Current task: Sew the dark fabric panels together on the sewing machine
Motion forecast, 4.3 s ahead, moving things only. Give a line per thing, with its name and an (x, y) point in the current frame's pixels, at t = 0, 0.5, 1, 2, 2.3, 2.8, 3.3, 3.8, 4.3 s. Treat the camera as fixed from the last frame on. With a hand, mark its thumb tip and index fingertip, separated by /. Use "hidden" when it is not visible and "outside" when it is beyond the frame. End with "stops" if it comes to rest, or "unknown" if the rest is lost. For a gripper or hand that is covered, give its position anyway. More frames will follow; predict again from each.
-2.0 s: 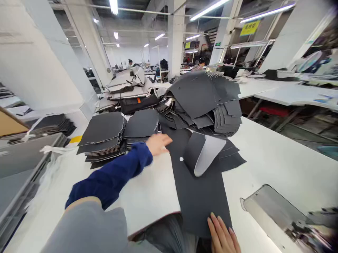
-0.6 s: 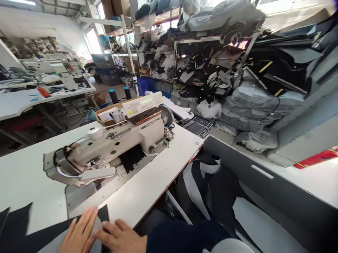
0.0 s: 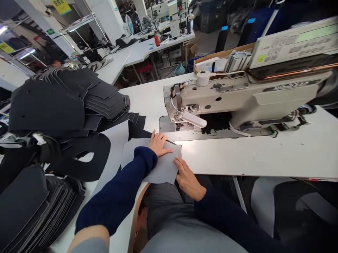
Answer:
long curved dark fabric panel with grey backing: (117, 143) (113, 143) (113, 140) (120, 132) (121, 129) (122, 130) (122, 130) (122, 131) (123, 133)
small dark fabric panel with grey backing: (156, 160) (148, 155) (147, 152) (151, 136) (152, 132) (153, 133) (152, 130) (152, 127) (151, 125)
left hand: (173, 150)/(169, 141) (173, 145)/(171, 143) (173, 143)/(169, 141) (174, 124)/(173, 124) (173, 148)/(175, 137) (170, 146)/(177, 144) (172, 140)/(176, 139) (171, 137)/(175, 138) (173, 132)/(175, 133)
right hand: (179, 173)/(175, 175) (176, 175)/(171, 174) (175, 171)/(170, 171) (179, 147)/(173, 149) (177, 146)/(173, 148) (167, 162)/(168, 152) (163, 155)/(163, 150) (165, 149)/(164, 144) (167, 142)/(165, 138)

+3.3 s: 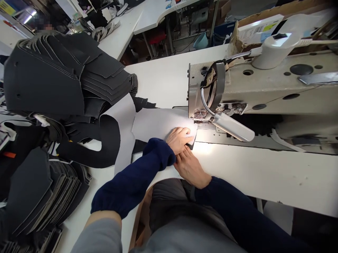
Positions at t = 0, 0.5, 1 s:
small dark fabric panel with grey backing: (162, 126) (162, 123) (162, 119)
left hand: (186, 142)/(192, 140) (185, 138)/(189, 139) (189, 131)/(191, 132)
right hand: (174, 160)/(174, 152) (176, 152)/(175, 145) (179, 143)/(177, 137)

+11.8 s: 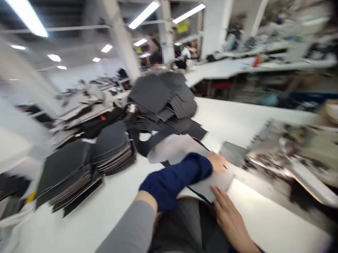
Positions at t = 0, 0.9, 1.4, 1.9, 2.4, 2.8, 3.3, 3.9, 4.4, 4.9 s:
long curved dark fabric panel with grey backing: (156, 146) (165, 148) (171, 147) (175, 149) (179, 151) (179, 152) (178, 150) (179, 149) (180, 148) (181, 147)
small dark fabric panel with grey backing: (195, 162) (199, 166) (209, 159) (213, 155) (218, 156) (218, 157) (218, 154) (220, 149) (220, 146) (223, 144)
right hand: (223, 216)/(211, 204) (223, 215)/(214, 206) (238, 207)/(227, 198) (245, 202)/(231, 193) (243, 204)/(235, 198) (223, 206)/(224, 196) (217, 194)/(220, 185) (221, 185)/(224, 178) (228, 180)/(228, 170) (241, 197)/(240, 185)

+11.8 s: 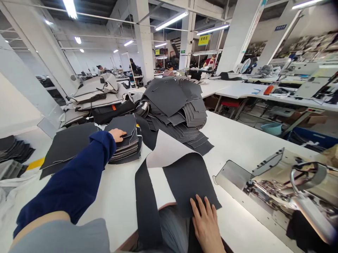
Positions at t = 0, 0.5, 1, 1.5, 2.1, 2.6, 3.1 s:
long curved dark fabric panel with grey backing: (177, 172) (192, 204) (171, 154) (175, 154) (172, 149) (173, 150) (180, 150)
small dark fabric panel with grey backing: (121, 129) (177, 151) (197, 184) (203, 189) (199, 176) (202, 174) (211, 170)
left hand: (121, 138)/(126, 134) (201, 194)/(195, 190) (213, 214)/(224, 206) (234, 213)/(230, 203) (229, 191)/(224, 188) (229, 191)/(224, 187) (240, 183)/(236, 183)
right hand: (200, 214)/(192, 199) (205, 220)/(198, 202) (216, 237)/(209, 235) (214, 243)/(208, 235) (217, 225)/(210, 223) (221, 229)/(211, 217) (242, 225)/(228, 212)

